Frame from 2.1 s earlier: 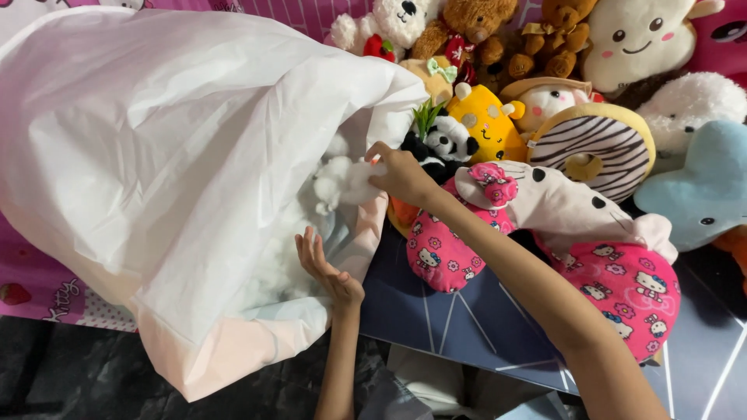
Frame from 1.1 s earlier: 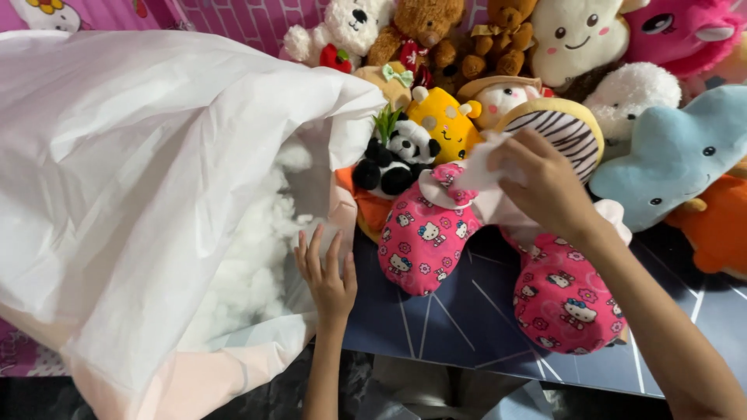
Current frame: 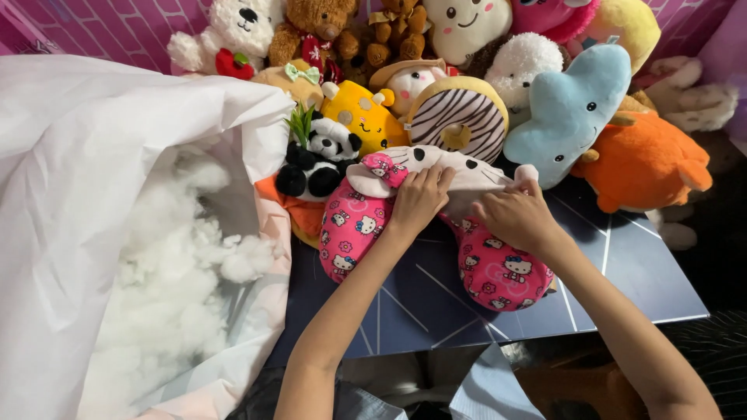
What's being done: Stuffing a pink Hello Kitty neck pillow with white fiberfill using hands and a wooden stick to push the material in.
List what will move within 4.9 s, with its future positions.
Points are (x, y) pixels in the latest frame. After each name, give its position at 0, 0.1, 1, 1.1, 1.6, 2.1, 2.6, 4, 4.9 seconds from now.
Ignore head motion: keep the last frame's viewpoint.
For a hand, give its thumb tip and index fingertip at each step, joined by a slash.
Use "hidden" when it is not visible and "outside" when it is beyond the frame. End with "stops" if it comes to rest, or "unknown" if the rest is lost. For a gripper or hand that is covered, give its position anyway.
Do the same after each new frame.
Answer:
wooden stick: hidden hidden hidden hidden (579, 247) (652, 201) (532, 178) (506, 166) (495, 172)
left hand: (443, 189)/(446, 175) (440, 188)/(443, 174) (479, 216)/(475, 206) (479, 219)/(473, 207) (478, 211)/(479, 207) (469, 212)/(473, 210) (471, 214)/(466, 203) (459, 201)/(465, 192) (458, 191)/(463, 181)
right hand: (471, 205)/(486, 207) (491, 206)/(484, 195) (560, 202)/(550, 189) (577, 238)/(577, 225) (584, 267)/(596, 248) (724, 178)/(710, 195) (542, 142)/(548, 172) (489, 149)/(494, 167) (479, 166)/(484, 181)

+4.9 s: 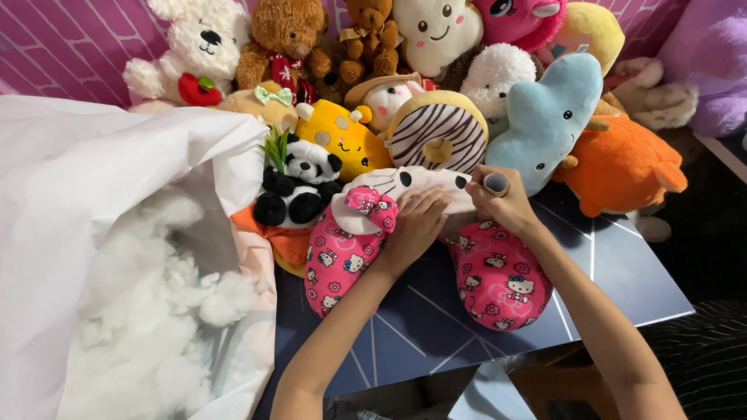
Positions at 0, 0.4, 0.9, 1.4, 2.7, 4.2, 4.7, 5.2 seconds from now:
wooden stick: (486, 194) (490, 202) (513, 210) (499, 226) (489, 224) (492, 202) (482, 217) (506, 210)
left hand: (446, 210)/(452, 199) (449, 204)/(446, 206) (450, 213)/(445, 208) (445, 205)/(441, 206) (450, 196)/(451, 197) (451, 204)/(451, 203) (433, 213)/(449, 198) (432, 224)/(460, 194)
right hand: (469, 188)/(475, 203) (474, 183)/(477, 202) (524, 192)/(527, 213) (498, 233)/(497, 216) (480, 234)/(472, 221) (484, 197)/(485, 194) (475, 212)/(473, 211) (514, 196)/(510, 207)

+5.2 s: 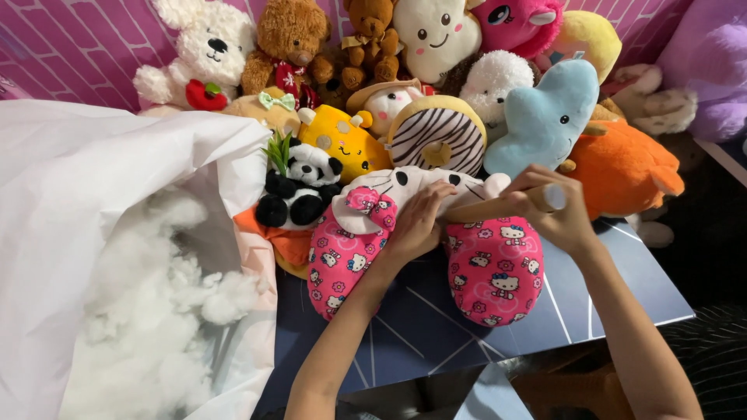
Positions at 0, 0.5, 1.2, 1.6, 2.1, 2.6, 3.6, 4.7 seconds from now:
pink Hello Kitty neck pillow: (425, 189) (423, 188) (423, 188) (424, 188) (422, 189) (423, 187) (435, 203) (419, 202)
wooden stick: (500, 208) (468, 207) (466, 213) (469, 210) (469, 217) (461, 216) (541, 250) (523, 225)
left hand: (429, 224)/(457, 193) (422, 217)/(454, 180) (422, 218)/(451, 176) (424, 218)/(452, 175) (423, 218)/(449, 176) (421, 219)/(451, 177) (421, 207)/(440, 187) (234, 337)/(185, 320)
right hand: (507, 193)/(504, 205) (462, 195)/(469, 199) (462, 203)/(464, 206) (463, 204)/(467, 206) (464, 210)/(467, 213) (454, 208)/(455, 211) (541, 283)/(538, 256) (545, 214)/(542, 196)

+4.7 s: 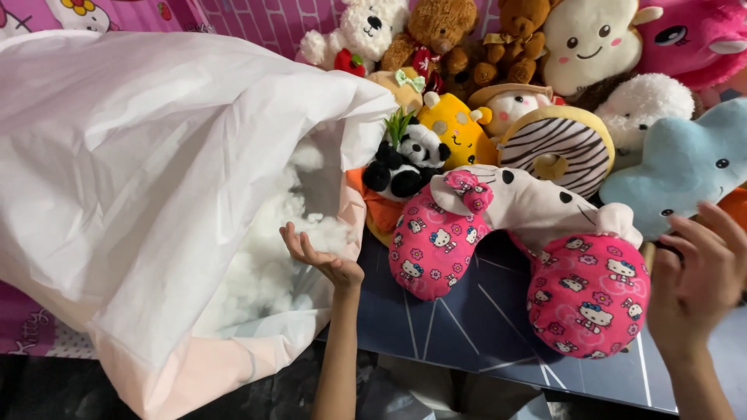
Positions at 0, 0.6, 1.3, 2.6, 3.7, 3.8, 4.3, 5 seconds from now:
tuft of white fiberfill: (327, 236) (344, 217) (367, 191) (384, 169) (560, 230) (560, 230) (565, 230) hidden
left hand: (333, 263)/(303, 235) (302, 286)/(258, 258) (317, 284)/(281, 245) (325, 247)/(316, 228) (566, 251)/(563, 231) (556, 244)/(560, 228) (540, 254)/(551, 244) (560, 266)/(532, 253)
right hand: (673, 244)/(676, 224) (330, 256)/(308, 249) (393, 201)/(377, 184) (397, 181)/(389, 158) (578, 236)/(566, 228) (575, 237)/(560, 214) (597, 226)/(589, 225) (576, 242)/(589, 235)

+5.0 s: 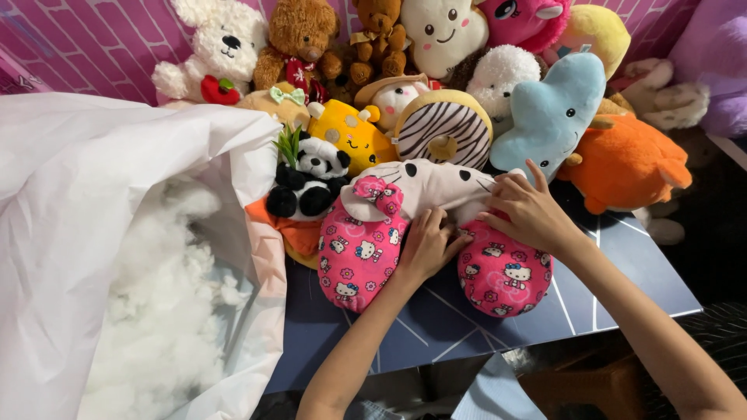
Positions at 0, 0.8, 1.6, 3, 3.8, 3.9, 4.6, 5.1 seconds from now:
left hand: (472, 242)/(447, 236) (466, 239)/(464, 224) (475, 243)/(466, 218) (462, 225)/(474, 222) (461, 224)/(469, 219) stops
right hand: (478, 216)/(488, 207) (476, 224)/(489, 213) (478, 231)/(486, 212) (487, 213)/(505, 207) (487, 216)/(504, 213) (487, 217)/(502, 208) (507, 188)/(517, 193) (508, 221)/(508, 211)

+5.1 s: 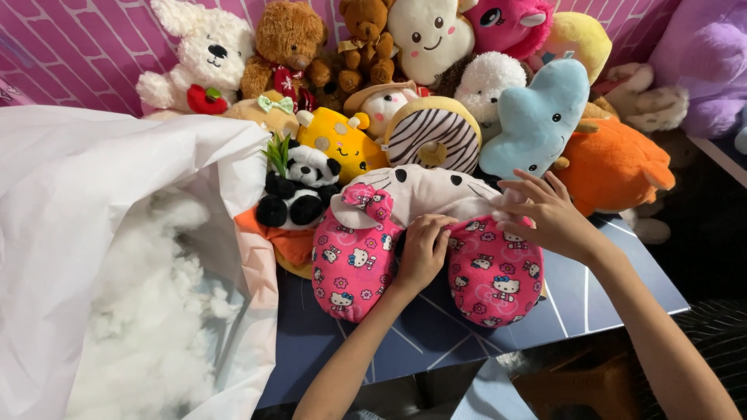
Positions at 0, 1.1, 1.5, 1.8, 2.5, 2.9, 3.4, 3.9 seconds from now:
pink Hello Kitty neck pillow: (426, 195) (428, 195) (433, 197) (430, 198) (417, 199) (369, 195) (375, 198) (377, 197)
left hand: (447, 230)/(457, 223) (451, 231)/(459, 223) (454, 235)/(465, 224) (449, 231)/(458, 214) (360, 254)/(304, 220) (341, 278)/(274, 253) (434, 207)/(429, 192) (435, 210)/(429, 204)
right hand: (498, 226)/(498, 216) (486, 219)/(498, 233) (498, 219)/(494, 220) (520, 239)/(504, 217) (479, 241)/(502, 236) (441, 205)/(450, 187) (441, 165)/(448, 147) (461, 170)/(460, 158)

